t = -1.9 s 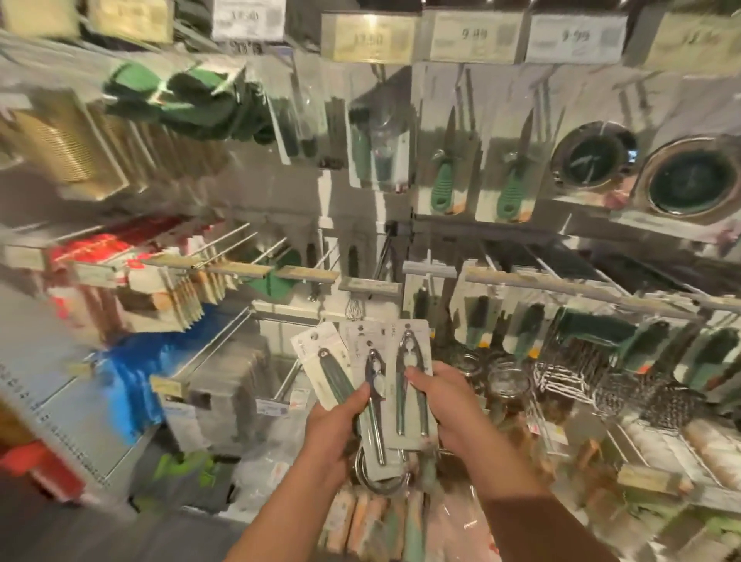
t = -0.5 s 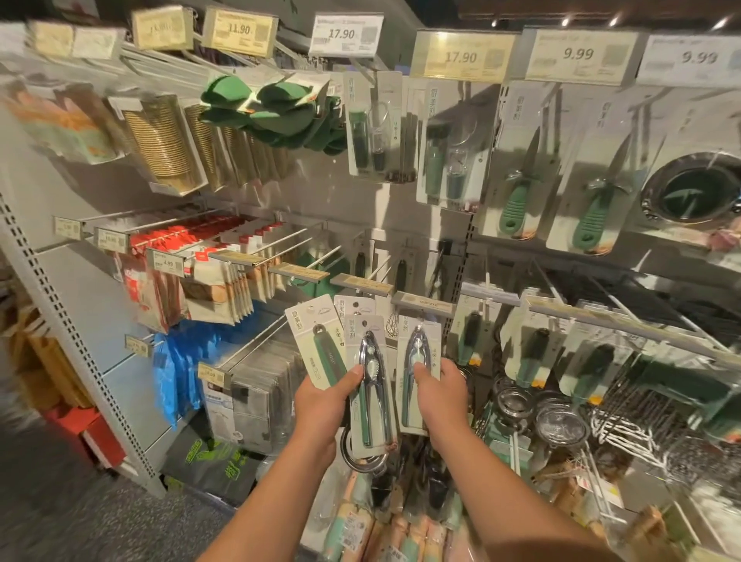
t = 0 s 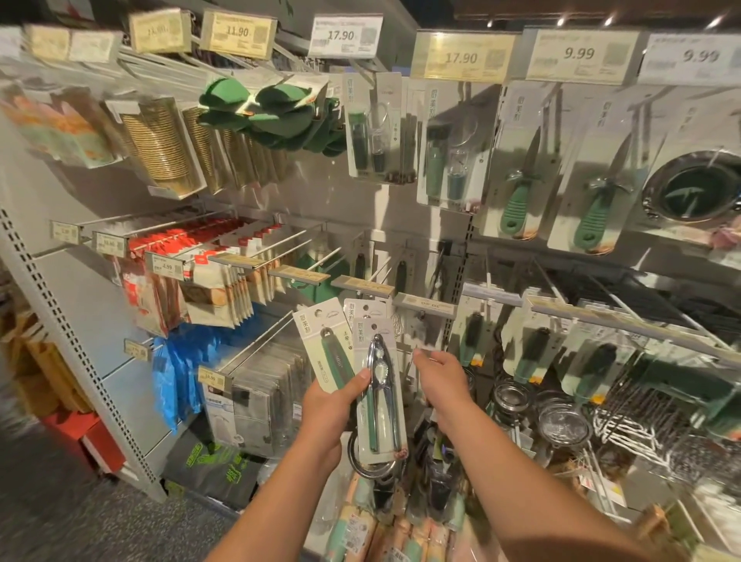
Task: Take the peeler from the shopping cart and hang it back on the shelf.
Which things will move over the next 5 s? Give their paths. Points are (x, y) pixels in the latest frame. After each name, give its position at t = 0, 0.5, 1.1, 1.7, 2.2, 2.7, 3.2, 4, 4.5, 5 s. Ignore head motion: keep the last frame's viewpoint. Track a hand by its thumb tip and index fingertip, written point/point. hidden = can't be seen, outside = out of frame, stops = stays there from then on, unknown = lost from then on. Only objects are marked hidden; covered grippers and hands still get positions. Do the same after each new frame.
carded green-handled egg separator: (345, 382) (354, 389) (350, 384) (343, 388) (366, 398) (384, 409) (374, 401) (424, 412) (477, 416) (471, 386)
carded green metal cracker tool: (380, 392) (401, 402) (419, 379) (426, 356) hidden hidden hidden hidden hidden hidden
carded green metal cracker tool: hidden (377, 339) (375, 355) (369, 360) (391, 371) (419, 384) (419, 378) (418, 362) (417, 353) (417, 353)
left hand: (368, 371)/(358, 363) (377, 381)/(370, 374) (369, 373)/(359, 362) (364, 379)/(353, 369) (386, 394)/(380, 379) (401, 425)/(399, 403) (388, 392)/(383, 379) (421, 383)/(430, 389) (462, 399)/(461, 388) (450, 391)/(445, 376)
right hand: (417, 347)/(426, 350) (398, 367)/(397, 370) (426, 340)/(437, 337) (426, 335)/(445, 346) (388, 351)/(386, 361) (415, 362)/(411, 366) (430, 349)/(439, 347) (431, 367)/(425, 383) (482, 382)/(472, 385) (482, 343)/(485, 350)

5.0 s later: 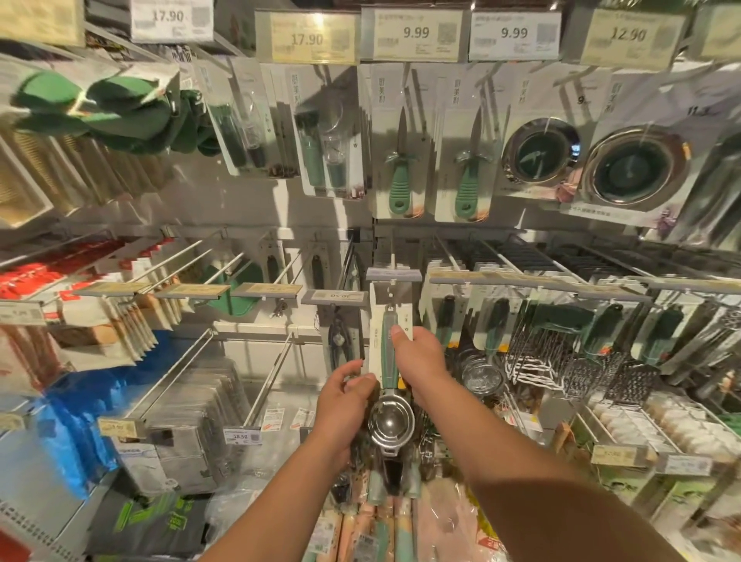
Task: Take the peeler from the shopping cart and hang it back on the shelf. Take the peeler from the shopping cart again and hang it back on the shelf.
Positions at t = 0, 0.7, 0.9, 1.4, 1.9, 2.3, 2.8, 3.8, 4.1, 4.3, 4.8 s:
carded green-handled egg separator: (390, 366) (386, 327) stops
left hand: (372, 376)/(366, 362) (392, 420)/(392, 413) (459, 462)/(462, 466) outside outside outside outside outside outside outside outside
right hand: (396, 322)/(402, 327) (452, 410)/(445, 432) (532, 508)/(525, 532) outside outside outside outside outside outside outside outside

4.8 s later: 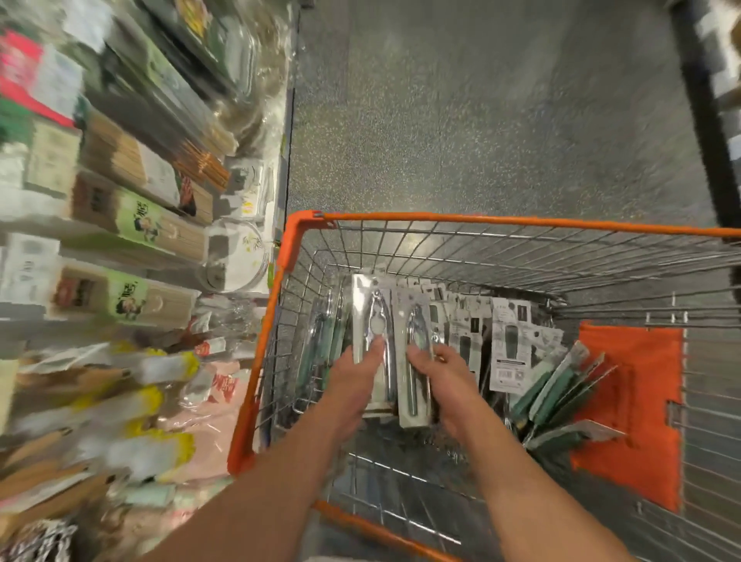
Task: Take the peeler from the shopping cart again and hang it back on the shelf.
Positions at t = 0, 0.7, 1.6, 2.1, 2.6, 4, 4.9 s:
carded green metal cracker tool: (416, 358) (385, 443) hidden hidden hidden hidden hidden
carded green metal cracker tool: (377, 344) (345, 477) hidden hidden hidden hidden hidden
left hand: (385, 323)/(362, 334) (300, 482)/(316, 434) unknown
right hand: (402, 349)/(416, 344) (371, 437)/(373, 406) unknown

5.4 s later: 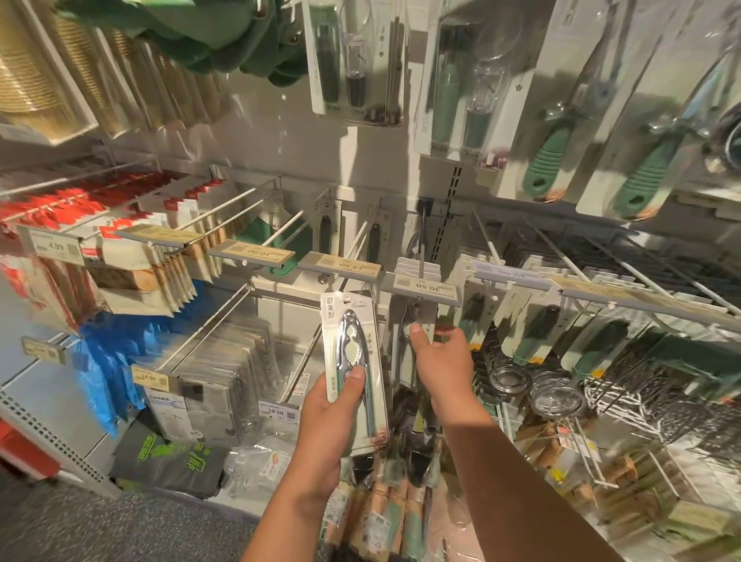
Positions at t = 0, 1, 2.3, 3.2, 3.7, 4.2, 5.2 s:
carded green metal cracker tool: (354, 371) (389, 380) (408, 338) hidden hidden hidden hidden
carded green metal cracker tool: hidden (353, 368) (353, 375) (391, 380) (411, 371) (406, 362) (410, 339)
left hand: (364, 367)/(364, 360) (390, 395)/(380, 374) (355, 366)/(361, 360) (381, 363)/(395, 373) (395, 380)/(388, 371) (390, 374)/(385, 356) (538, 541)/(540, 544)
right hand: (417, 319)/(433, 328) (389, 343)/(388, 343) (402, 334)/(414, 347) (397, 357)/(396, 354) (421, 345)/(423, 339) (418, 324)/(424, 327) (572, 561)/outside

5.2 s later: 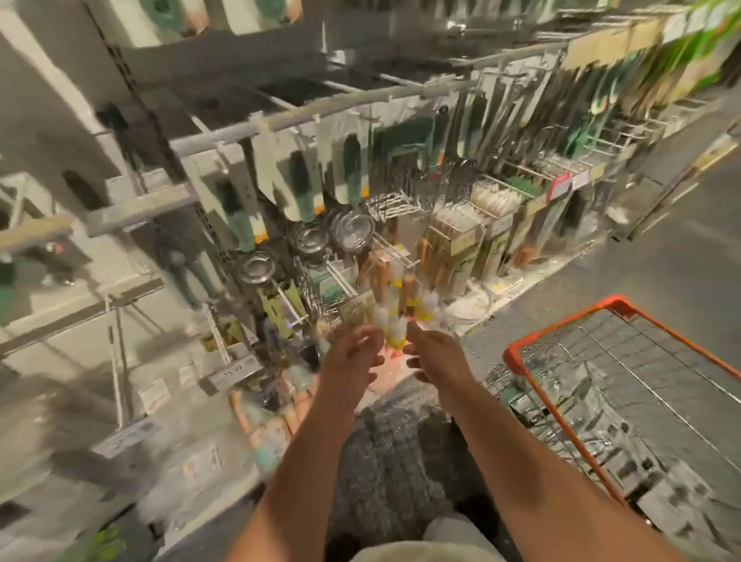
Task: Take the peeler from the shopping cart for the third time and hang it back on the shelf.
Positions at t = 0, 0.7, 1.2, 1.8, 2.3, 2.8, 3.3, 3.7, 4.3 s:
carded green metal cracker tool: hidden hidden (575, 457) (575, 457) (567, 445) (551, 420) (553, 414) (551, 417) (584, 431)
carded green metal cracker tool: hidden hidden (552, 438) (552, 438) (546, 427) (542, 413) (538, 400) (532, 404) (564, 418)
carded green metal cracker tool: hidden hidden (557, 390) (557, 390) (556, 385) (555, 380) (554, 376) (548, 377) (584, 387)
left hand: (380, 331)/(384, 331) (638, 386)/(631, 389) (588, 410)/(580, 414) (599, 431)/(563, 421) (568, 411)/(567, 412) (556, 383)/(540, 377) (573, 379)/(543, 384) (566, 381)/(544, 393) (596, 399)/(580, 393)
right hand: (407, 324)/(403, 345) (652, 432)/(630, 444) (630, 444)/(621, 453) (595, 448)/(591, 463) (591, 435)/(583, 445) (575, 412)/(570, 416) (566, 400)/(561, 404) (569, 404)/(565, 406) (602, 419)/(600, 419)

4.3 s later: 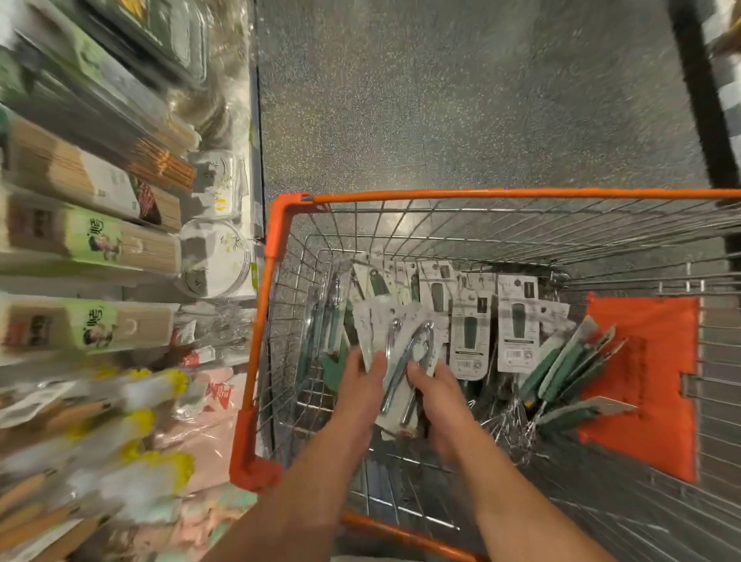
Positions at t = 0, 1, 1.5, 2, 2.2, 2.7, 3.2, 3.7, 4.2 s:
carded green metal cracker tool: (406, 369) outside hidden hidden hidden hidden hidden hidden hidden
carded green metal cracker tool: (384, 350) outside hidden hidden hidden hidden hidden hidden hidden
left hand: (383, 352)/(368, 341) outside unknown
right hand: (406, 366)/(406, 356) outside unknown

